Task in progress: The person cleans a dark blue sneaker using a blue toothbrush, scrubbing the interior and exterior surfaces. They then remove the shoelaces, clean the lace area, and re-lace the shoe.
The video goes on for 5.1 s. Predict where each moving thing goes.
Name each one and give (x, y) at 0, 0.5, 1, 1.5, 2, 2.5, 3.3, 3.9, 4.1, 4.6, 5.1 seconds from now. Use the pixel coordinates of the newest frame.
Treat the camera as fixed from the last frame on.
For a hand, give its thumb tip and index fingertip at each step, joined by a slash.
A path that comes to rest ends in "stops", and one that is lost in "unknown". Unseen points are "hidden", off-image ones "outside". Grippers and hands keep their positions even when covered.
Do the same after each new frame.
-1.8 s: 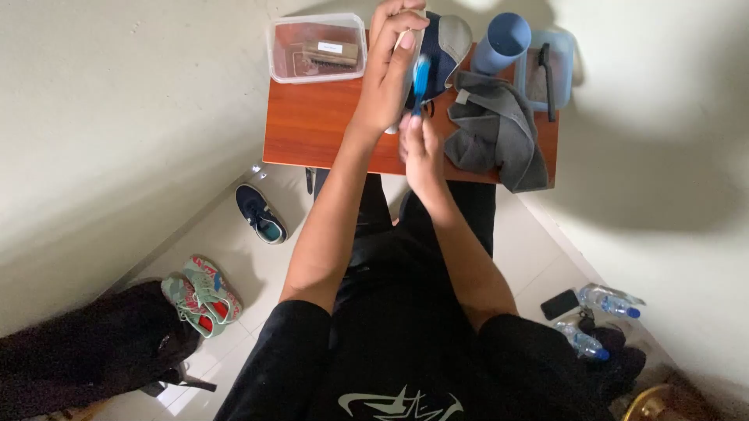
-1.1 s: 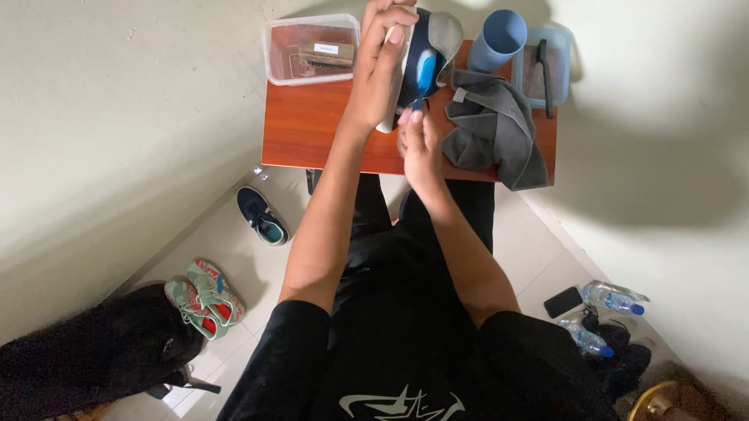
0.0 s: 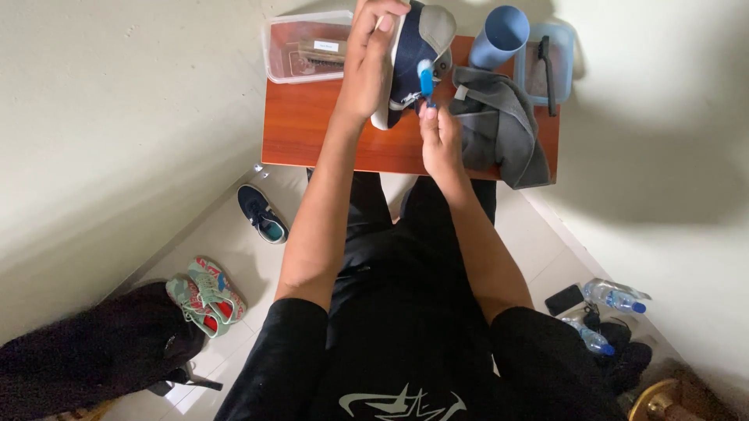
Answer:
dark blue sneaker: (411, 61) (418, 64) (417, 66) (427, 72) (428, 68) (427, 66) (414, 65) (429, 61) (433, 64) (426, 64) (413, 72)
blue toothbrush: (429, 101) (433, 87) (424, 87) (436, 89) (436, 93) (444, 94) (424, 119) (409, 123) (422, 102) (448, 112) (457, 87)
left hand: (384, 19)/(409, 14) (399, 24)/(421, 22) (393, 34)/(418, 24) (404, 42)/(428, 32) (405, 37)/(429, 28) (402, 36)/(425, 25) (385, 28)/(409, 22) (403, 28)/(430, 18) (404, 33)/(429, 19) (398, 39)/(422, 23) (414, 97)/(395, 51)
right hand: (430, 112)/(418, 121) (432, 102)/(416, 114) (420, 110)/(403, 128) (432, 111)/(413, 126) (431, 115)/(413, 130) (439, 113)/(417, 126) (420, 135)/(403, 163) (409, 134)/(415, 159) (422, 120)/(406, 134) (429, 132)/(424, 125) (419, 114)/(418, 109)

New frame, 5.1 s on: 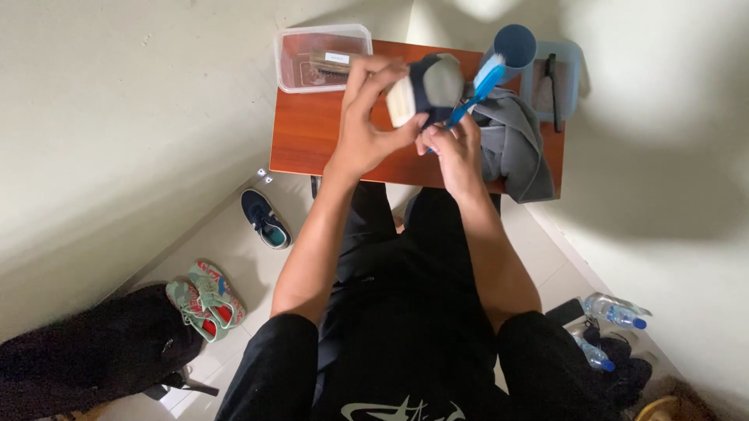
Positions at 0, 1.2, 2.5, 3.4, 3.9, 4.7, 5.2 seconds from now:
dark blue sneaker: (426, 91) (431, 66) (421, 88) (413, 99) stops
blue toothbrush: (467, 105) (510, 71) (538, 67) (405, 129) (406, 133) (410, 136) (408, 125)
left hand: (426, 115)/(409, 71) (450, 106)/(448, 91) (403, 94)/(399, 77) (380, 104)/(382, 101) (383, 106)/(384, 100) (382, 125)/(376, 112) (381, 121)/(379, 109)
right hand: (429, 130)/(427, 126) (516, 95)/(516, 86) (549, 89)/(552, 77) (413, 147)/(413, 143) (416, 150)/(417, 154) (419, 148)/(418, 159) (419, 140)/(419, 141)

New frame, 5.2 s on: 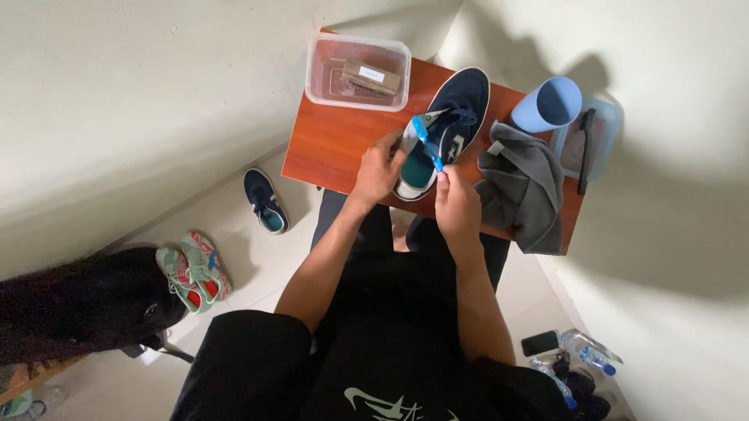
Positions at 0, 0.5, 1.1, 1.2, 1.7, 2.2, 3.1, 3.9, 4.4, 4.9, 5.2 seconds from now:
dark blue sneaker: (445, 129) (444, 134) (441, 150) stops
blue toothbrush: (434, 156) (469, 148) (456, 135) (444, 136) (451, 135) (459, 140) (449, 135) (443, 139) stops
left hand: (408, 147)/(408, 132) (411, 141)/(417, 129) (411, 142)/(421, 130) (415, 147)/(426, 127) (414, 145)/(420, 122) (417, 150)/(423, 123) (413, 156)/(424, 130) (405, 151)/(422, 137) stops
right hand: (443, 174)/(442, 173) (486, 150)/(488, 149) (473, 132)/(474, 133) (461, 137)/(463, 133) (468, 139)/(474, 137) (477, 138)/(483, 134) (465, 133)/(472, 130) (459, 136)/(466, 134) stops

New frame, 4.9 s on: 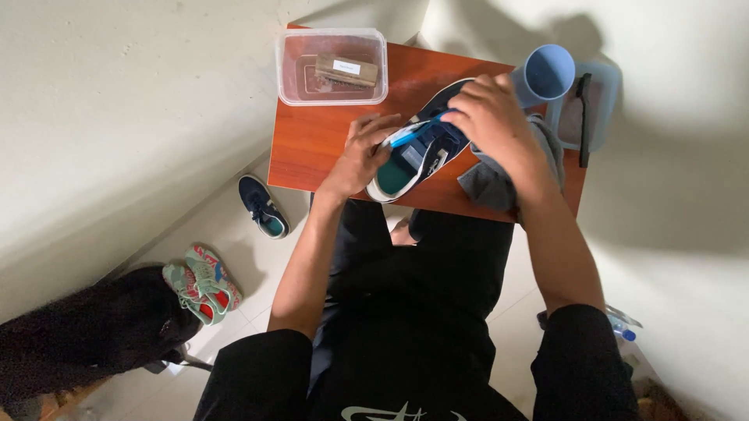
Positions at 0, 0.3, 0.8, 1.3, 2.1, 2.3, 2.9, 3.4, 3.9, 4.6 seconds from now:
blue toothbrush: (429, 124) (429, 123) (445, 128) (452, 134) (430, 145) (443, 140) (452, 125) (450, 131) (458, 129) (428, 139)
right hand: (445, 118)/(454, 109) (445, 122)/(453, 114) (456, 130)/(467, 126) (461, 140)/(474, 135) (438, 149)/(453, 141) (453, 142)/(471, 133) (458, 126)/(476, 115) (457, 133)/(474, 127) (468, 130)/(487, 124) (436, 142)/(449, 137)

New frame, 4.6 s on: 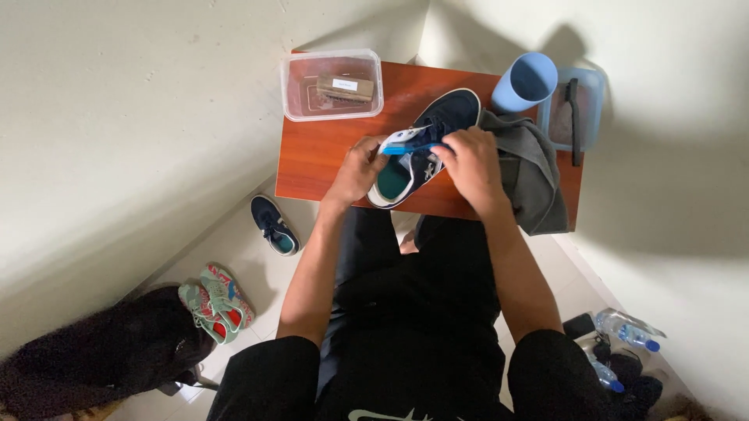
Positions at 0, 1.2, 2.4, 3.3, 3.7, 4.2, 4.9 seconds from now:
blue toothbrush: (424, 146) (432, 141) (455, 121) (451, 121) (453, 119) (451, 119) (414, 136)
right hand: (431, 149)/(443, 144) (442, 142)/(457, 135) (467, 118)/(485, 105) (463, 119)/(478, 106) (465, 115)/(484, 106) (462, 114)/(478, 103) (418, 134)/(433, 124)

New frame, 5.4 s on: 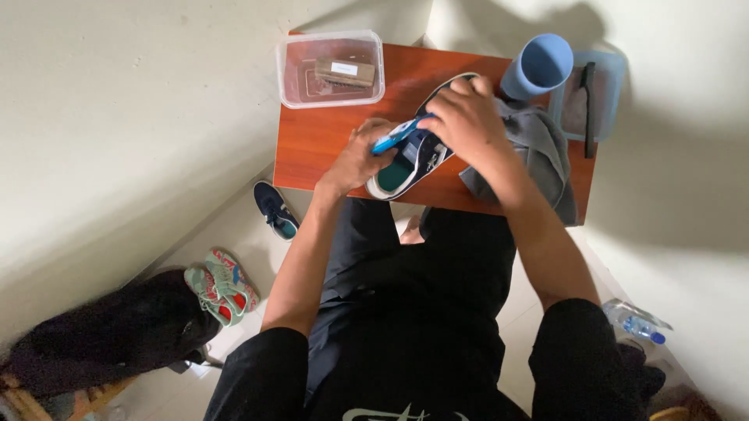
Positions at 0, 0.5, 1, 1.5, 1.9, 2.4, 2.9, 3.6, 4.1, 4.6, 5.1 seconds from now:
dark blue sneaker: (423, 139) (425, 136) (426, 134) (421, 134) (422, 135) (422, 134) (420, 134) (421, 135) (444, 119) stops
blue toothbrush: (410, 129) (426, 124) (438, 118) (441, 116) (438, 112) (444, 103) (440, 105) (433, 127) (570, 92) (580, 88) (591, 83)
left hand: (396, 153)/(405, 130) (393, 147)/(404, 132) (395, 146)/(402, 135) (393, 149)/(405, 128) (393, 147)/(406, 125) (393, 145)/(404, 121) (394, 147)/(406, 124) (395, 148)/(407, 124) (434, 139)/(440, 114) (521, 120)/(532, 95) (400, 141)/(408, 118)
right hand: (421, 125)/(433, 113) (438, 118)/(454, 110) (454, 114)/(464, 101) (456, 111)/(463, 98) (450, 106)/(456, 94) (455, 93)/(458, 79) (453, 96)/(455, 82) (446, 125)/(454, 115) (587, 122)/(597, 114) (563, 74)/(565, 89) (602, 107)/(604, 105)

